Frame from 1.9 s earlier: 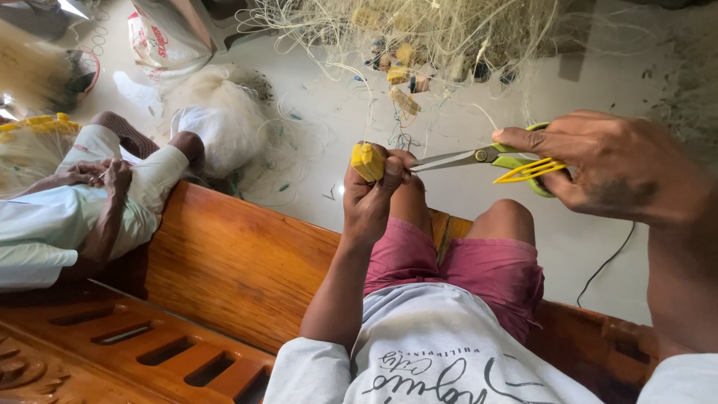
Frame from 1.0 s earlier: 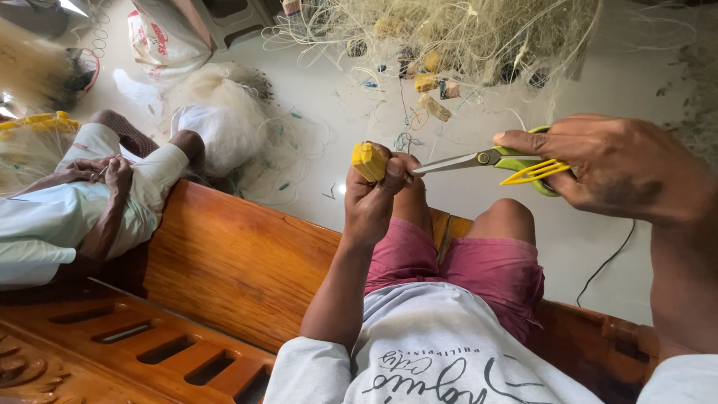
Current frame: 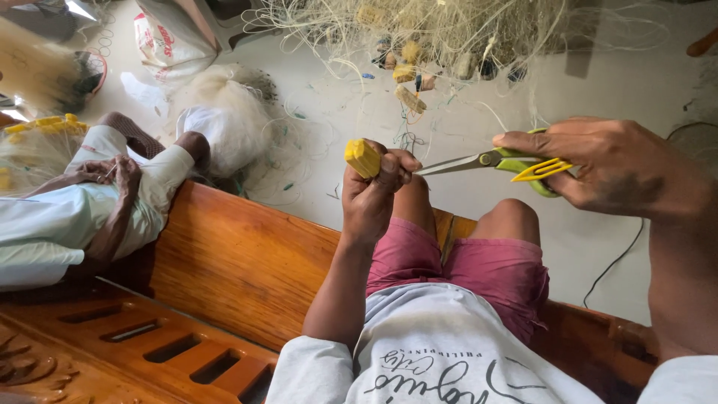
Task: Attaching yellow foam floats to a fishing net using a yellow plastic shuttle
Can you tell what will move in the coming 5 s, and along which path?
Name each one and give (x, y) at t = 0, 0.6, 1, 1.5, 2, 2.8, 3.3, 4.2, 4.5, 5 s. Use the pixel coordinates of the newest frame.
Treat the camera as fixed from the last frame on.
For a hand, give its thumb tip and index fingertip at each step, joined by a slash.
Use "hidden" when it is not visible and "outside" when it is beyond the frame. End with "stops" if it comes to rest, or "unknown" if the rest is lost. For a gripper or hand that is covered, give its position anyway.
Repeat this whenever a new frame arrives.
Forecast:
yellow foam float: (361, 157) (360, 160) (369, 160) (376, 159) (316, 136) (404, 109) (400, 139) (402, 159) (401, 157) (405, 146)
green-handled scissors: (496, 158) (495, 145) (498, 146) (502, 147) (523, 151) outside (493, 208) (497, 207) (495, 203) (538, 153)
yellow plastic netting shuttle: (545, 169) (536, 167) (541, 173) (545, 173) (557, 182) outside (535, 224) (544, 219) (543, 217) (548, 180)
left hand: (390, 159)/(385, 159) (388, 159)/(386, 161) (397, 163)/(390, 163) (403, 160)/(395, 162) (344, 132)/(345, 133) (462, 121)/(461, 96) (451, 125)/(455, 124) (447, 142)/(451, 145) (450, 142)/(450, 143) (428, 132)/(443, 119)
right hand: (547, 170)/(499, 143) (552, 162)/(505, 123) (569, 156)/(510, 125) (580, 158)/(516, 124) (514, 175)/(525, 133) (699, 290)/outside (492, 243)/(470, 211) (504, 233)/(478, 204) (500, 231)/(476, 197) (513, 183)/(508, 154)

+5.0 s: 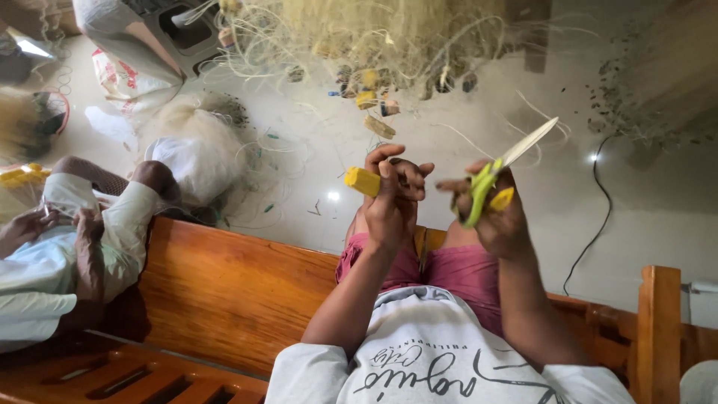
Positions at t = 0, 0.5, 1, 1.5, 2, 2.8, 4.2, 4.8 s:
yellow foam float: (362, 181) (375, 182) (366, 192) (361, 197) (363, 197) (294, 184) (460, 222) (360, 207)
green-handled scissors: (489, 174) (517, 183) (497, 179) (448, 189) (478, 167) (383, 282) (396, 284) (396, 284)
yellow plastic netting shuttle: (501, 200) (516, 202) (503, 194) (461, 208) (494, 183) (397, 280) (591, 186) (623, 164)
left hand: (382, 166)/(396, 152) (396, 174)/(395, 173) (379, 190)/(389, 190) (367, 199)/(381, 190) (373, 198)/(383, 188) (321, 179)/(312, 174) (508, 225)/(479, 220) (404, 191)/(380, 196)
right hand: (470, 205)/(463, 176) (467, 182)/(499, 169) (455, 184)/(483, 170) (413, 198)/(436, 176) (413, 184)/(454, 166) (411, 281)/(391, 271) (622, 187)/(609, 184) (649, 173)/(634, 149)

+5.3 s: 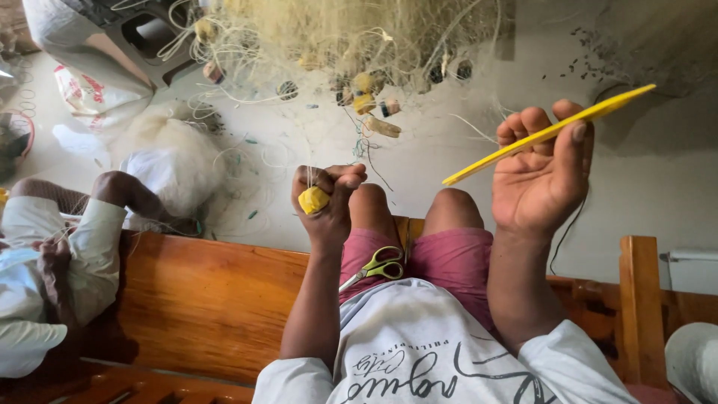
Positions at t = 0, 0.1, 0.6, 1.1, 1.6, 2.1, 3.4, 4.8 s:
yellow foam float: (313, 201) (314, 199) (397, 212) (381, 215) (316, 198) (315, 200) (311, 178) (368, 203)
yellow plastic netting shuttle: (550, 132) (545, 133) (506, 130) (501, 123) (538, 158) (558, 162) (400, 178) (452, 187)
left hand: (354, 176)/(330, 190) (358, 177)/(331, 192) (443, 192)/(400, 198) (429, 180)/(402, 202) (363, 178)/(330, 190) (362, 183)/(331, 193) (329, 177)/(328, 165) (396, 188)/(380, 188)
right hand: (576, 127)/(561, 109) (575, 127)/(559, 108) (521, 124)/(517, 105) (504, 126)/(499, 107) (556, 162)/(537, 144) (583, 165)/(557, 148) (384, 179)/(382, 181) (412, 177)/(412, 174)

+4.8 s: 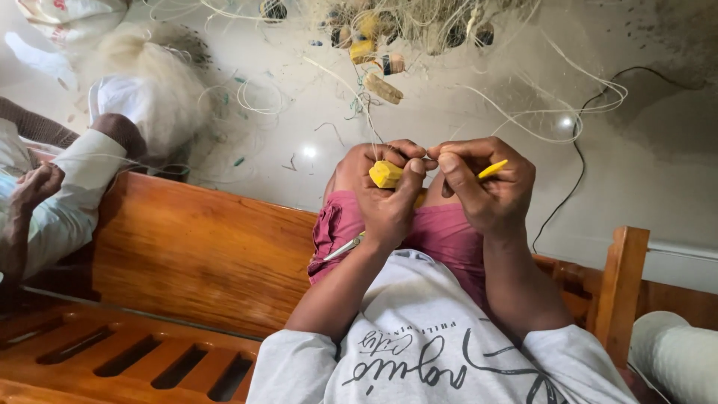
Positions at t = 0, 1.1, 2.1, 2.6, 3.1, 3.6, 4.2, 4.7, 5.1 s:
yellow foam float: (386, 175) (376, 180) (390, 163) (372, 161) (362, 160) (375, 169) (377, 168) (356, 165) (341, 165)
yellow plastic netting shuttle: (489, 171) (500, 178) (428, 172) (446, 217) (430, 170) (458, 147) (507, 248) (503, 251) (486, 206)
left hand: (420, 161)/(401, 158) (416, 159)/(394, 166) (435, 159)/(406, 155) (418, 148)/(392, 153) (410, 146)/(381, 152) (419, 153)/(390, 158) (419, 153)/(392, 163) (394, 146)/(369, 159) (385, 148)/(355, 158)
right hand: (444, 153)/(444, 149) (467, 181)/(459, 145) (429, 191)/(420, 195) (442, 230)/(445, 216) (438, 187)/(436, 170) (462, 169)/(497, 128) (520, 279)/(516, 258) (511, 264)/(509, 233) (483, 215)/(477, 190)

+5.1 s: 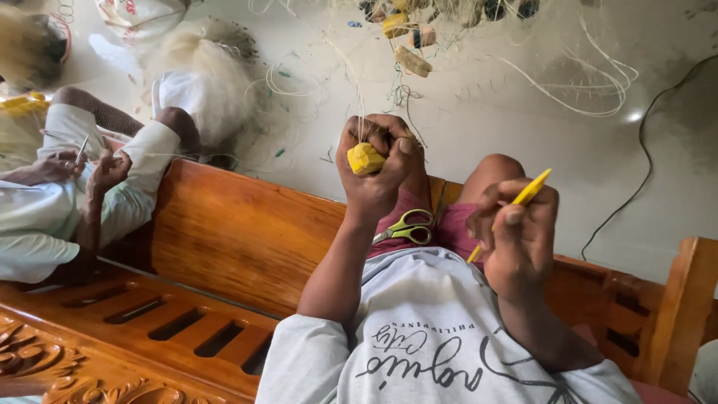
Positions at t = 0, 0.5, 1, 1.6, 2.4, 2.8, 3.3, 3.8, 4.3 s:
yellow foam float: (365, 159) (366, 161) (343, 178) (338, 155) (382, 145) (370, 149) (376, 153) (352, 155) (345, 171)
yellow plastic netting shuttle: (516, 206) (452, 173) (474, 233) (530, 125) (490, 240) (582, 332) (475, 235) (471, 324) (493, 129)
left hand: (410, 142)/(379, 152) (416, 150)/(385, 153) (388, 167)/(362, 169) (369, 142)/(359, 149) (419, 137)/(405, 144) (407, 137)/(393, 143) (423, 133)/(393, 145) (372, 154)/(372, 147) (363, 173)/(371, 161)
right hand: (512, 215)/(507, 189) (435, 178)/(430, 194) (444, 233)/(451, 247) (443, 154)/(448, 127) (497, 242)/(492, 217) (589, 348)/(576, 323) (479, 249)/(456, 247) (454, 354)/(454, 308) (444, 136)/(437, 123)

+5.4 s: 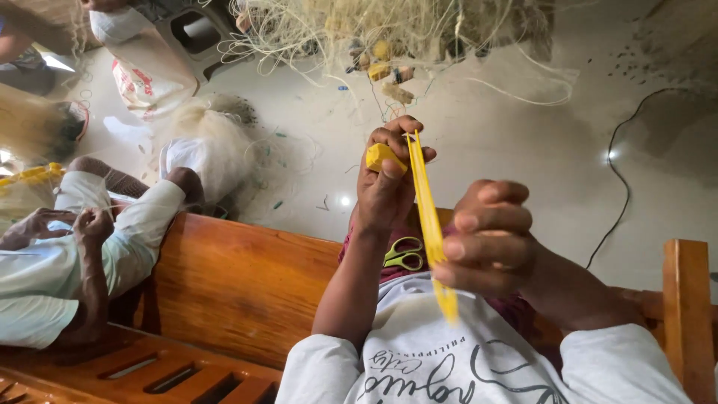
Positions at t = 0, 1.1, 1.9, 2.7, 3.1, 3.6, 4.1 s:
yellow foam float: (381, 158) (352, 171) (323, 161) (379, 126) (349, 139) (344, 146) (348, 139)
yellow plastic netting shuttle: (430, 224) (494, 205) (403, 115) (609, 88) (584, 178) (422, 119) (413, 128)
left hand: (388, 162)/(401, 151) (382, 168)/(372, 168) (343, 146)/(337, 151) (408, 116)/(414, 105) (383, 136)/(361, 121) (402, 152)/(343, 127) (363, 123)/(360, 123)
right hand: (444, 271)/(446, 274) (458, 215)/(439, 204) (420, 120)/(401, 108) (603, 95)/(603, 82) (600, 173)/(611, 164) (436, 126)/(429, 121) (410, 132)/(405, 105)

